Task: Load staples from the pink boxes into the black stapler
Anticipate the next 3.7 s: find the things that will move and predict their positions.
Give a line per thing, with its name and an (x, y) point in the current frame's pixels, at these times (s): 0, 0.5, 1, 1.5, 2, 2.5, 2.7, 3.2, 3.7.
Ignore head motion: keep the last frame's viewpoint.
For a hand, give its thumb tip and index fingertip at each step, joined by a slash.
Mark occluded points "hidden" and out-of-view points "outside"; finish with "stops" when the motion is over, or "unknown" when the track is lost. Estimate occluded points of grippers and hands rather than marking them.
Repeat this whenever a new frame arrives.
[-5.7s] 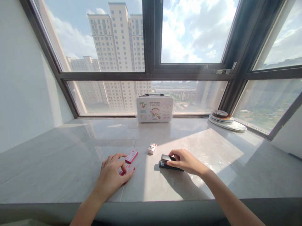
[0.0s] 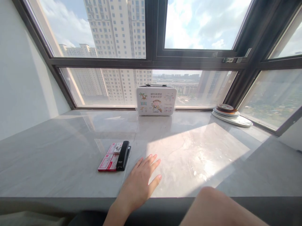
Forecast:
black stapler: (123, 156) (123, 156) (123, 156) (156, 154) (164, 155) (167, 154) stops
pink staple box: (113, 163) (113, 163) (113, 163) (113, 163) (113, 163) (116, 159) (127, 168) (169, 171) (160, 173)
left hand: (158, 177)/(162, 161) (157, 171)/(156, 156) (144, 197)/(152, 179) (149, 179)/(152, 169) (154, 172)/(157, 159) (124, 169)/(121, 158) (127, 175)/(130, 166) (155, 177)/(157, 167) (154, 178)/(157, 164)

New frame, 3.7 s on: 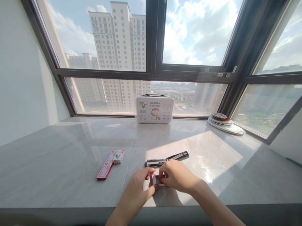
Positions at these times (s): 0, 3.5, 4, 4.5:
pink staple box: (159, 180) (168, 180) (169, 180) (171, 179)
right hand: (165, 178)/(162, 181) (182, 174)/(180, 180) (182, 173)/(180, 178) (176, 183)/(174, 174)

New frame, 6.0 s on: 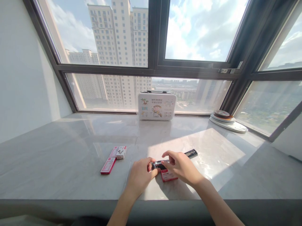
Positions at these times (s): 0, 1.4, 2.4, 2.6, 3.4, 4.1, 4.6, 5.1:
pink staple box: (108, 165) (108, 165) (108, 165) (108, 165) (145, 170) (171, 172) stops
pink staple box: (114, 152) (114, 152) (114, 152) (114, 152) (114, 152) (114, 152) (116, 172) (164, 168)
left hand: (156, 170)/(156, 167) (160, 176)/(172, 171) (160, 183)/(161, 158) (159, 175)/(157, 157) (145, 176)/(142, 161) (133, 153)/(136, 148) (117, 178)/(114, 170) (166, 180)/(165, 161)
right hand: (163, 163)/(162, 161) (171, 157)/(175, 157) (171, 162)/(170, 160) (176, 159)/(173, 158) (171, 163)/(170, 160) (175, 162)/(173, 159) (173, 165)/(172, 160) (173, 164)/(171, 166)

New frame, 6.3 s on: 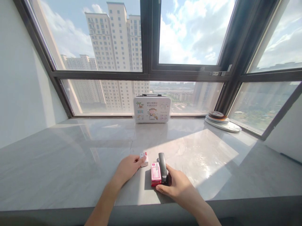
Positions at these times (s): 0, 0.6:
black stapler: (163, 167) (173, 162)
pink staple box: (156, 185) (167, 175)
pink staple box: (156, 181) (167, 173)
pink staple box: (156, 171) (166, 165)
small white staple box: (144, 158) (163, 154)
left hand: (145, 157)/(137, 168) (163, 155)/(156, 168)
right hand: (159, 187)/(160, 175) (171, 179)/(171, 171)

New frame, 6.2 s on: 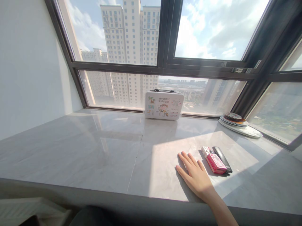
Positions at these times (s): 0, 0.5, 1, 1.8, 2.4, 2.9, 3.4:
black stapler: (222, 159) (222, 159) (222, 159) (222, 159) (222, 159) (219, 156) (181, 159)
pink staple box: (217, 161) (217, 161) (217, 161) (217, 161) (217, 161) (217, 161) (165, 162)
small white staple box: (207, 152) (207, 152) (207, 152) (207, 152) (207, 152) (207, 152) (164, 150)
right hand: (178, 167)/(179, 155) (179, 167)/(178, 155) (179, 166)/(178, 154) (181, 165)/(180, 153) (181, 163)/(179, 154) (222, 150)/(217, 151) (183, 152)/(181, 152)

